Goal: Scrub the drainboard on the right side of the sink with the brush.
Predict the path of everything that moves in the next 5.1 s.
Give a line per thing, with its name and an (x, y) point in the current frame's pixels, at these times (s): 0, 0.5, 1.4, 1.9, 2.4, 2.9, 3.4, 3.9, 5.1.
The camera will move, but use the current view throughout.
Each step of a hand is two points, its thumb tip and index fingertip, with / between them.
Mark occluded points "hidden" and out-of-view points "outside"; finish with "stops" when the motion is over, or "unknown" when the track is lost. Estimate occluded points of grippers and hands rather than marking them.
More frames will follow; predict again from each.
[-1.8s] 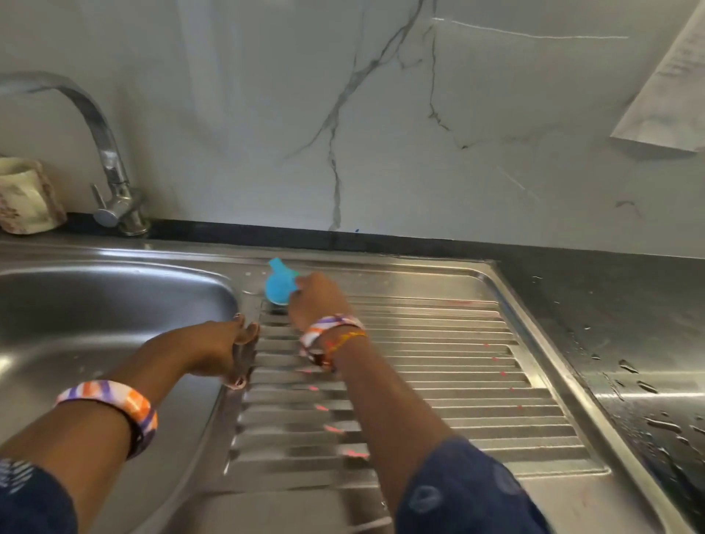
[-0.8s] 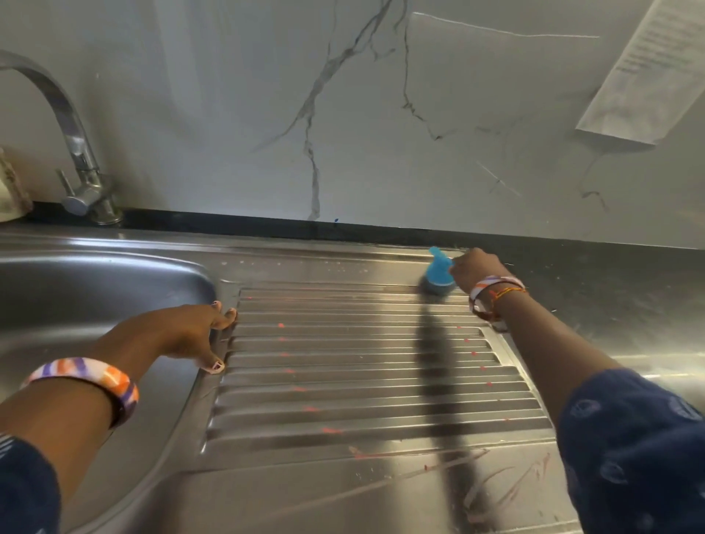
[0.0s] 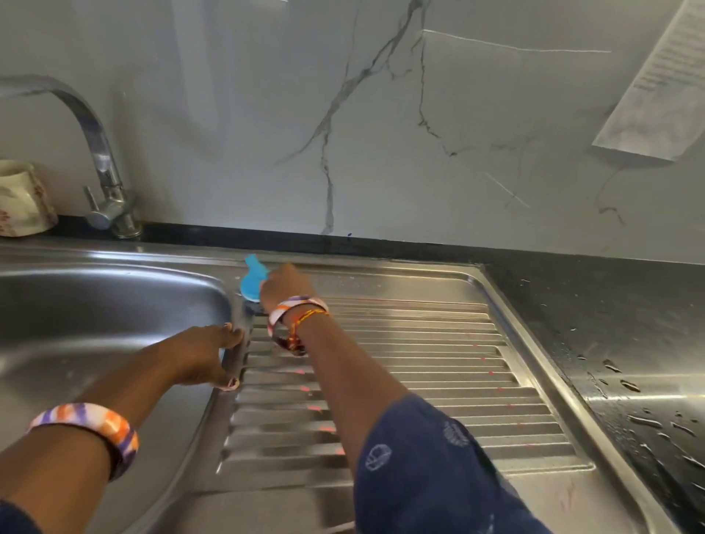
blue dish brush: (258, 281) (445, 301) (410, 318) (470, 322) (280, 320) (506, 336) (304, 331) (436, 348) (259, 340)
left hand: (241, 377)/(243, 322) (246, 371)/(245, 328) (242, 376)/(238, 347) (242, 377)/(240, 327) (237, 373)/(204, 386) (236, 374)/(203, 393) (234, 373)/(208, 392) (235, 373)/(206, 391) (236, 376)/(217, 387)
right hand: (285, 284)/(288, 291) (460, 308)/(467, 315) (411, 314)/(416, 316) (491, 320)/(495, 322) (297, 322)/(300, 324) (524, 342)/(518, 338) (340, 335)/(333, 332) (462, 355)/(449, 345) (272, 339)/(274, 344)

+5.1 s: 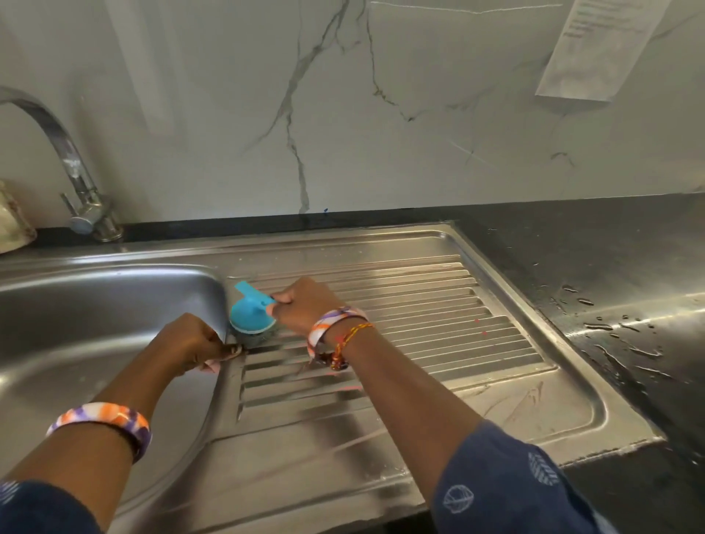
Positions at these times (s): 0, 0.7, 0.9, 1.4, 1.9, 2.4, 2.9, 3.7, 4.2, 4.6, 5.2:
blue dish brush: (257, 307) (319, 299) (252, 308) (403, 292) (251, 254) (212, 279) outside outside outside outside (531, 333)
left hand: (241, 345)/(225, 358) (244, 342)/(225, 360) (240, 347)/(223, 361) (242, 343)/(221, 362) (239, 349)/(213, 364) (232, 365)/(213, 378) outside outside outside outside (240, 435)/(227, 422)
right hand: (268, 303)/(271, 311) (320, 297)/(323, 303) (278, 303)/(286, 306) (417, 292)/(418, 297) (259, 249)/(268, 249) (219, 274)/(223, 281) outside outside outside outside (556, 351)/(547, 343)

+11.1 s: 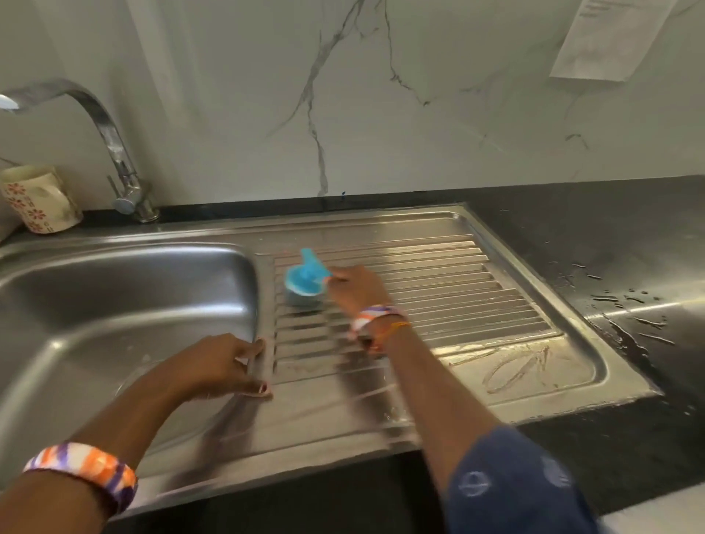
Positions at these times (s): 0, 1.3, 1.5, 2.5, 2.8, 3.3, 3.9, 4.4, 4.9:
blue dish brush: (311, 275) (300, 230) (279, 233) (524, 259) (480, 224) (501, 237) (568, 305) (551, 283) (345, 324)
left hand: (271, 373)/(266, 336) (266, 302)/(267, 267) (266, 304)/(266, 270) (430, 280)/(415, 239) (429, 280)/(411, 265) (432, 281)/(416, 263) (426, 277)/(414, 261) (420, 303)/(416, 284) (170, 362)/(174, 327)
right hand: (358, 281)/(351, 287) (309, 233)/(313, 233) (293, 231)/(296, 234) (540, 262)/(529, 252) (486, 222)/(488, 220) (517, 233)/(508, 231) (582, 297)/(574, 301) (578, 290)/(568, 286) (359, 332)/(359, 311)

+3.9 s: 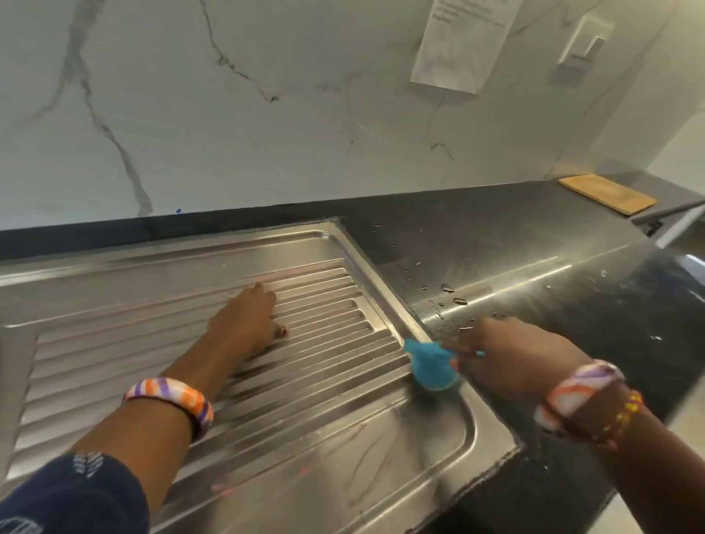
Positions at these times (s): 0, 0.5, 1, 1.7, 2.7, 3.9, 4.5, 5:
blue dish brush: (435, 359) (419, 330) (76, 519) hidden hidden outside outside outside
left hand: (286, 324)/(271, 302) (271, 372)/(270, 340) outside unknown
right hand: (447, 354)/(442, 351) (444, 340)/(435, 329) outside/(114, 477) unknown

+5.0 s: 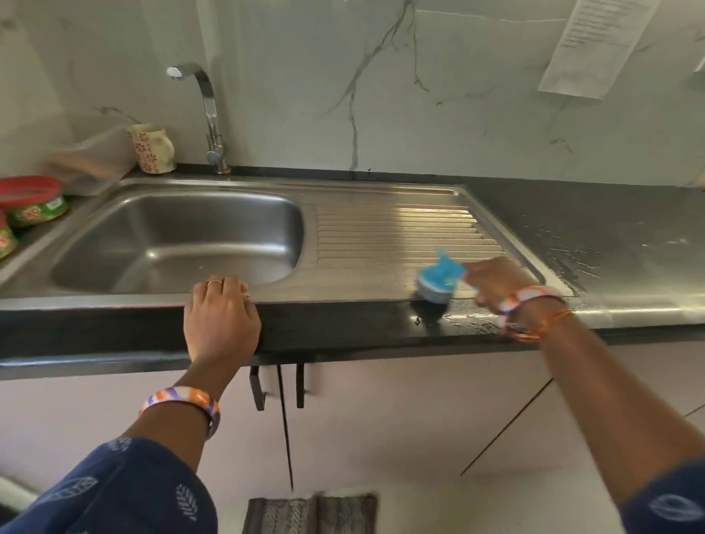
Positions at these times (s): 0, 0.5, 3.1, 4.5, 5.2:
blue dish brush: (445, 274) (319, 266) (374, 253) (427, 246) (433, 252)
left hand: (240, 296)/(238, 292) (234, 301)/(234, 295) (234, 296)/(239, 307) (238, 291)/(236, 300) (236, 298)/(236, 312)
right hand: (462, 280)/(461, 281) (352, 269)/(341, 262) (369, 258)/(369, 259) (428, 249)/(430, 249) (455, 252)/(451, 254)

